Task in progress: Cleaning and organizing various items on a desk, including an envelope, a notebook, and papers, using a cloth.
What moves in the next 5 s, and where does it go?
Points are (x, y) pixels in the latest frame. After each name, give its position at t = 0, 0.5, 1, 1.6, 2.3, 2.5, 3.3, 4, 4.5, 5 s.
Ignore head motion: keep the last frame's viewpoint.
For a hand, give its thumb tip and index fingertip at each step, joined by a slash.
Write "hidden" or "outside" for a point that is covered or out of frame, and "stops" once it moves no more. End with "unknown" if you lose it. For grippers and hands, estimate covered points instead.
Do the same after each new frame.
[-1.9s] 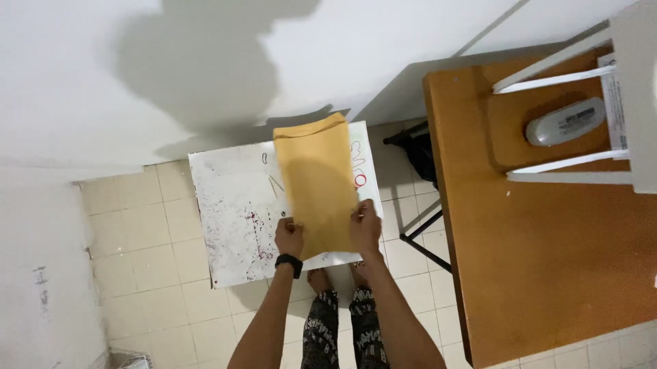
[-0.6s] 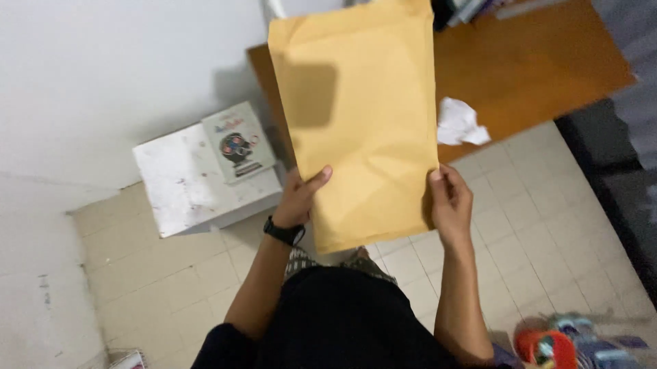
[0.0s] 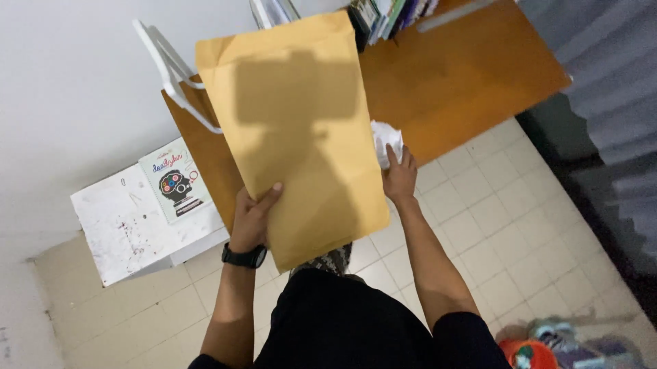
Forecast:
large tan envelope: (296, 141) (320, 94) (443, 93) (405, 57) (416, 45) (438, 47) (420, 66) (408, 136) (399, 145) (392, 145)
white wiping cloth: (387, 141) (406, 121) (399, 65) (435, 134) (437, 64) (433, 15) (475, 52) (434, 147) (424, 196) (431, 114)
left hand: (284, 178)/(285, 174) (311, 125)/(307, 119) (429, 125)/(428, 125) (395, 112)/(386, 109) (391, 92)/(382, 83) (410, 103)/(408, 89) (402, 123)/(384, 112) (386, 185)/(400, 149) (359, 190)/(389, 179) (362, 160)/(390, 145)
right hand: (382, 168)/(388, 145) (417, 130)/(413, 119) (405, 91)/(397, 57) (448, 149)/(430, 129) (428, 100)/(430, 51) (425, 55)/outside (480, 58)/(476, 47) (434, 139)/(430, 110) (426, 217)/(398, 184) (442, 118)/(432, 89)

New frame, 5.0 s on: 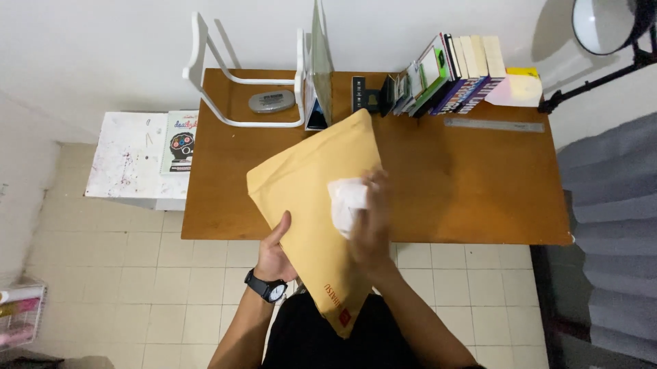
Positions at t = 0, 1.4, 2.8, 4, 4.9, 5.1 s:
large tan envelope: (320, 210) (320, 154) (271, 137) (344, 37) (332, 28) (329, 29)
white wiping cloth: (347, 203) (368, 186) (344, 212) stops
left hand: (285, 209)/(320, 209) (321, 218)/(314, 198) (301, 237)/(305, 201) (345, 106)/(339, 97) (336, 86)/(335, 97) (334, 88)/(334, 98)
right hand: (359, 211)/(358, 182) (364, 191)/(350, 187) (287, 202)/(299, 177) (343, 160)/(356, 128) (333, 103)/(335, 112) (333, 105)/(336, 109)

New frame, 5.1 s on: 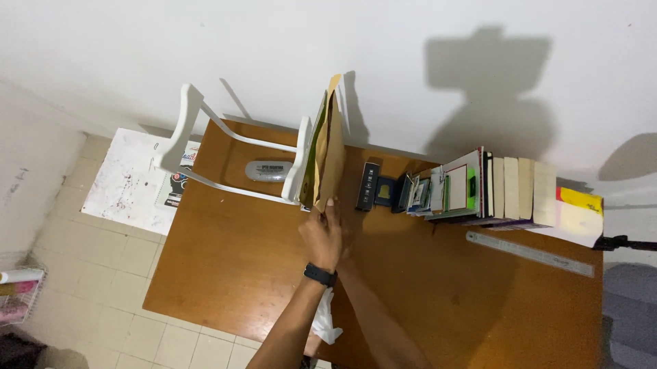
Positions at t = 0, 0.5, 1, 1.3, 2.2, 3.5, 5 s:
large tan envelope: (330, 149) (324, 151) (323, 152) (322, 153) (329, 175) stops
spiral notebook with illustrated cover and blue back: (177, 178) (177, 178) (177, 178) (177, 178) (177, 178) (183, 170) (187, 190)
left hand: (330, 201)/(330, 208) (323, 218)/(319, 211) (312, 214)/(308, 213) (310, 219)/(304, 218) outside (166, 203)/(172, 188) (175, 201)/(180, 194)
right hand: (331, 205)/(335, 206) (318, 206)/(329, 193) (314, 217)/(331, 195) (315, 225)/(333, 201) (122, 363)/(120, 351) (201, 198)/(220, 202) (198, 218)/(211, 221)

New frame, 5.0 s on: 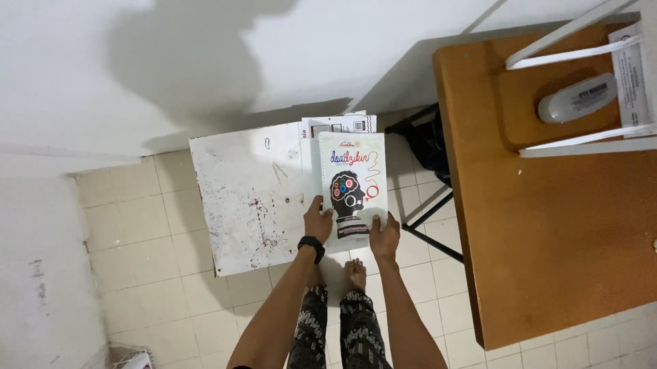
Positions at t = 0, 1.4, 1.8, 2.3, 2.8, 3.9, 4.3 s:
spiral notebook with illustrated cover and blue back: (351, 188) outside outside outside outside outside outside
left hand: (329, 208)/(322, 198) outside outside outside outside outside outside
right hand: (378, 215)/(387, 211) outside outside outside outside outside outside

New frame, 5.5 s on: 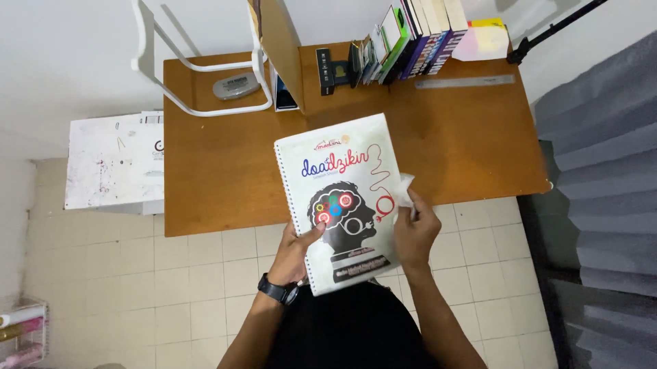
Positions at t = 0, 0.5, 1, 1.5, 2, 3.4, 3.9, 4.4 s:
spiral notebook with illustrated cover and blue back: (341, 203) (314, 177) (325, 186) (337, 204) (341, 227) (308, 191) (299, 189) (320, 175)
white wiping cloth: (404, 190) (362, 201) (388, 186) (320, 239) (336, 246) (340, 254) (332, 271) hidden
left hand: (325, 219)/(320, 202) (315, 199)/(306, 181) (319, 209)/(313, 188) (304, 211)/(315, 197) (321, 226)/(339, 208) (285, 201)/(310, 189) (273, 195)/(310, 180) (300, 206)/(297, 192)
right hand: (399, 199)/(407, 186) (349, 230)/(355, 199) (380, 175)/(380, 178) (323, 260)/(320, 248) (335, 199)/(339, 169) (346, 227)/(342, 202) (318, 269)/(327, 227) (372, 231)/(364, 223)

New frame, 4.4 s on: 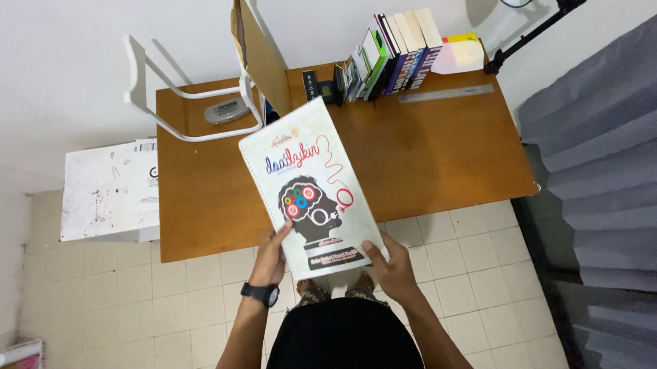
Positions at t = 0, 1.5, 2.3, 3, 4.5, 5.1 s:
spiral notebook with illustrated cover and blue back: (311, 190) (312, 90) (269, 54) (285, 47) (268, 56) (268, 56)
left hand: (293, 221)/(290, 208) (298, 141)/(294, 118) (291, 103)/(291, 107) (290, 95)/(285, 95) (296, 107)/(279, 106) (279, 189)/(278, 182)
right hand: (365, 242)/(357, 235) (338, 131)/(336, 122) (308, 109)/(307, 97) (293, 129)/(290, 107) (296, 136)/(291, 114) (303, 163)/(301, 158)

